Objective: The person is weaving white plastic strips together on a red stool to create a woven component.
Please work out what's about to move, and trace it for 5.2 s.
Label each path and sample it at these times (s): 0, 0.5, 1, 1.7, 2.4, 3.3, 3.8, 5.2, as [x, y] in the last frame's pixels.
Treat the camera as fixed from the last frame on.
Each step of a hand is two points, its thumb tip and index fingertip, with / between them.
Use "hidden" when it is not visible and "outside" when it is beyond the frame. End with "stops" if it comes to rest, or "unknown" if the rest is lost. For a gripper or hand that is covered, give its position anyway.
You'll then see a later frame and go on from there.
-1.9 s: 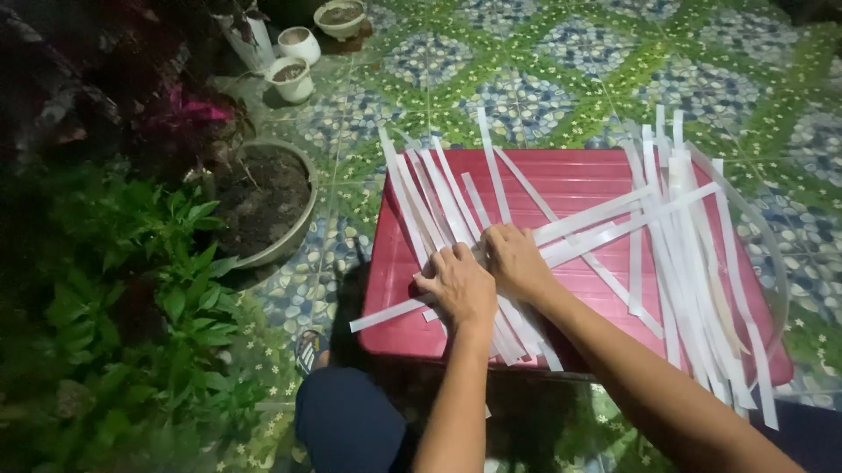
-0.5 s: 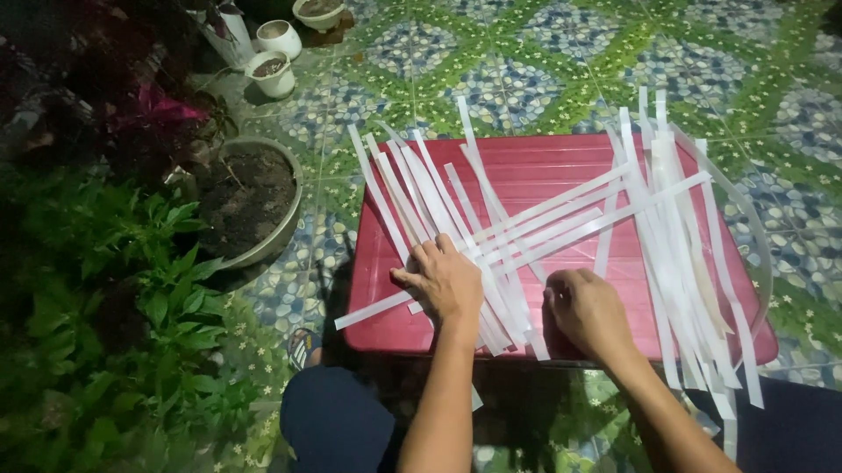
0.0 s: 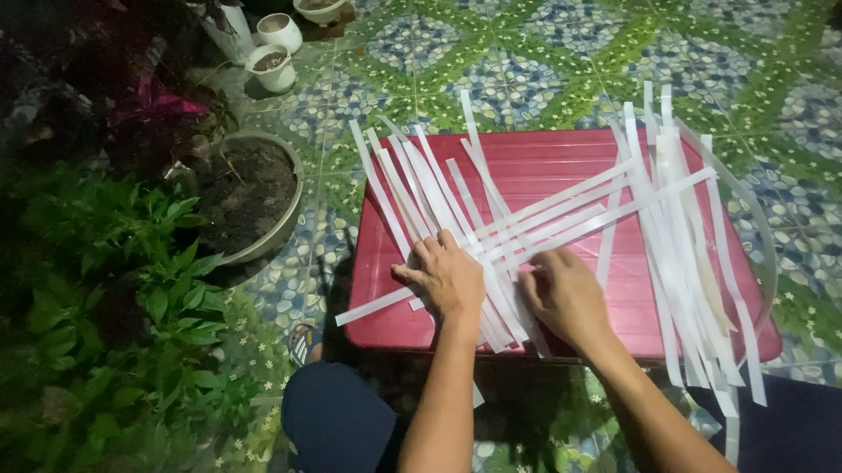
white plastic strip: [516, 246] [513, 240] [521, 236] [533, 239] [530, 236] [525, 244] [514, 249] [515, 248]
left hand: [456, 252]/[446, 240] [457, 251]/[438, 226] [459, 257]/[461, 226] stops
right hand: [521, 275]/[529, 263] [504, 286]/[494, 268] [508, 285]/[499, 265] [513, 284]/[504, 263] [524, 283]/[511, 255] [560, 282]/[555, 271] [540, 303]/[533, 281] [544, 280]/[543, 272]

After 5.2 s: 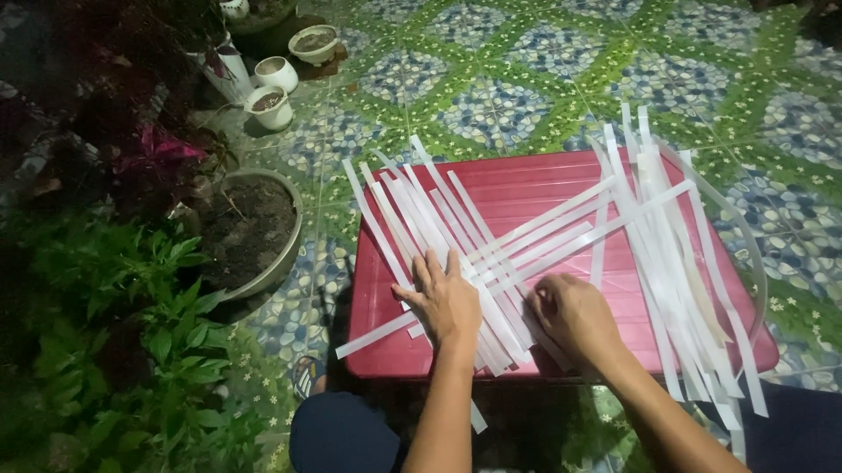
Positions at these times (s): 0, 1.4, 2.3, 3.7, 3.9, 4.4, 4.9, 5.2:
right hand: [537, 300]/[535, 292] [483, 292]/[484, 287] [483, 293]/[484, 281] [467, 276]/[468, 251] [469, 280]/[469, 255] [487, 278]/[494, 266] [476, 282]/[480, 275] [526, 273]/[524, 251]

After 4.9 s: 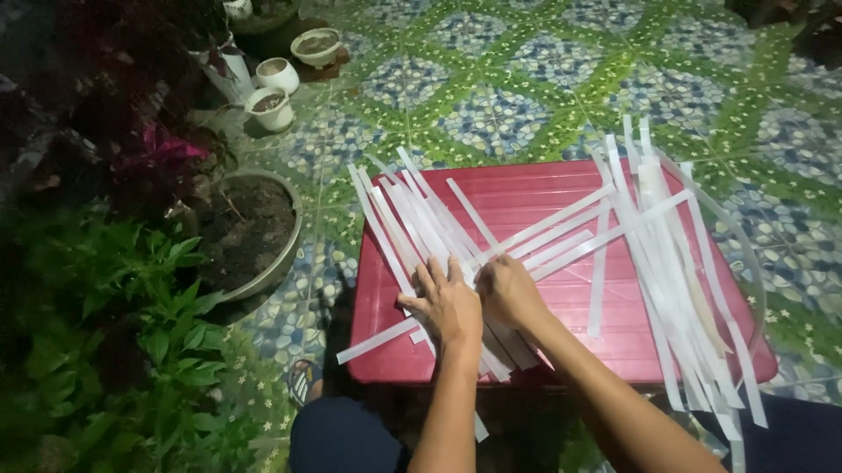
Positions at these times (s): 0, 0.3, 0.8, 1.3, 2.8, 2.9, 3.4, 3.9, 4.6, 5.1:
white plastic strip: [516, 272] [514, 273] [497, 273] [509, 289] stops
white plastic strip: hidden hidden hidden hidden hidden hidden [688, 280] [734, 287] [757, 279] [763, 336]
right hand: [479, 289]/[483, 281] [529, 281]/[527, 259] [511, 281]/[512, 282] [556, 288]/[561, 273] [623, 295]/[638, 283] [627, 293]/[642, 279] [643, 280]/[655, 274] [708, 273]/[713, 272] [782, 320]/[775, 286] [766, 353]/[762, 319]

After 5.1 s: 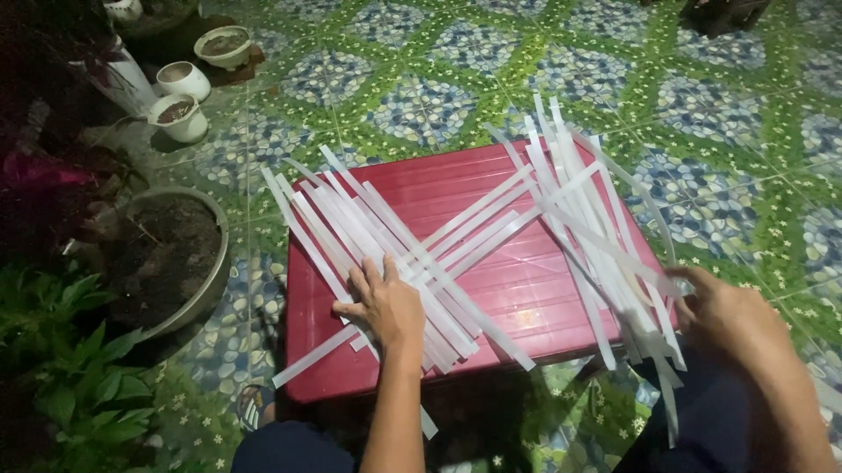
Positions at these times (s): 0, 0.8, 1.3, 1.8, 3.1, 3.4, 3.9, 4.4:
white plastic strip: [671, 286] [671, 273] [688, 283] [685, 283] [683, 278] [687, 263] [662, 273] [644, 314]
left hand: [395, 291]/[387, 257] [401, 243]/[421, 212] [462, 251]/[470, 250] [459, 254]/[469, 254] [465, 244]/[451, 237] [455, 253]/[451, 238] [467, 241]/[451, 239] [480, 247]/[462, 247]
right hand: [675, 302]/[669, 271] [625, 268]/[632, 256] [646, 281]/[644, 270] [653, 287]/[640, 277] [649, 283]/[646, 275] [672, 270]/[656, 259] [613, 262]/[628, 262] [550, 255]/[548, 242]

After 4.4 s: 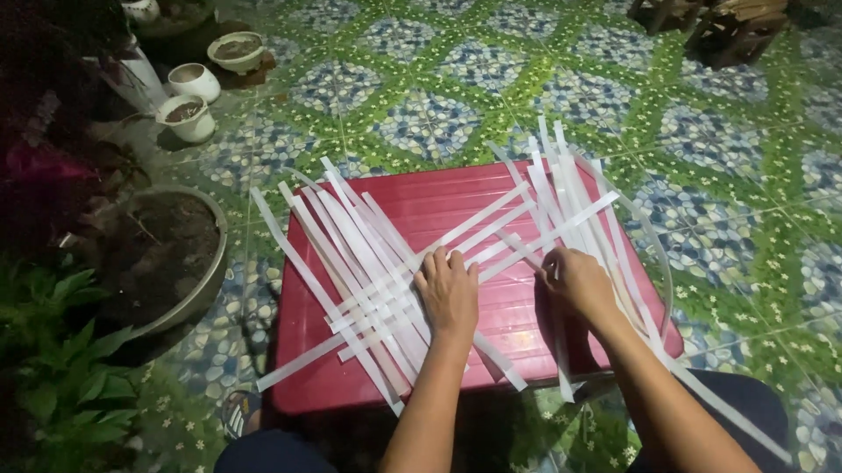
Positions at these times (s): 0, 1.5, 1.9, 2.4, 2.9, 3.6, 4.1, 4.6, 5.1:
white plastic strip: [638, 342] [604, 354] [586, 351] [555, 336] [534, 327] [523, 327] [513, 318] [486, 308] [474, 300]
left hand: [476, 265]/[458, 264] [454, 265]/[456, 262] [452, 266]/[450, 257] [455, 263]/[429, 250] [415, 257]/[414, 248] [406, 257]/[412, 252] [408, 256]/[414, 251] [418, 265]/[415, 249] [423, 268]/[413, 248]
right hand: [546, 276]/[545, 263] [512, 294]/[503, 278] [502, 283]/[495, 277] [477, 282]/[478, 275] [482, 281]/[484, 276] [467, 280]/[468, 277] [490, 304]/[487, 297] [487, 308]/[486, 297] [473, 303]/[475, 293]

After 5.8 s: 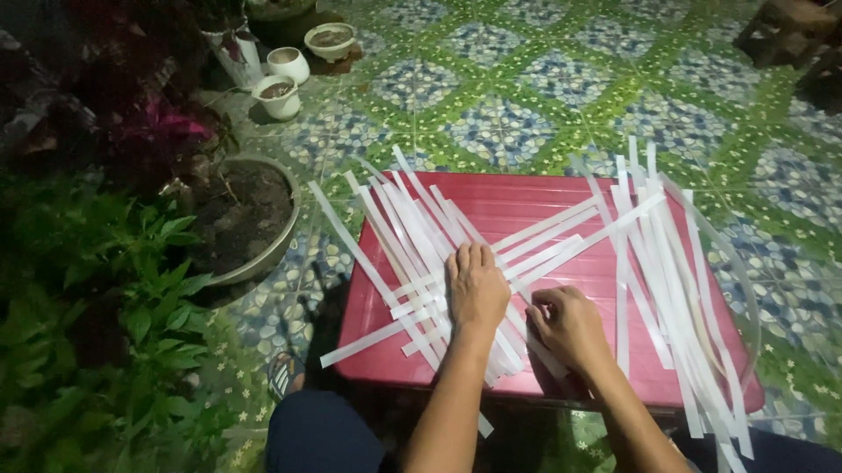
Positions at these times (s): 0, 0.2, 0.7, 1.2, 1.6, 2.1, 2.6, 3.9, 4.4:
white plastic strip: [524, 294] [521, 289] [511, 283] [508, 287] [504, 285] [498, 288] [497, 285] [501, 278] [502, 278]
left hand: [493, 267]/[485, 247] [494, 269]/[485, 247] [488, 267]/[483, 246] [483, 263]/[486, 247] [483, 262]/[484, 249] [442, 251]/[428, 224] [430, 289]/[412, 262] stops
right hand: [530, 310]/[531, 299] [519, 299]/[520, 294] [519, 298]/[515, 288] [509, 308]/[500, 283] [500, 311]/[499, 294] [492, 316]/[495, 279] [481, 304]/[486, 282] [497, 293]/[489, 289] [498, 296]/[487, 286]

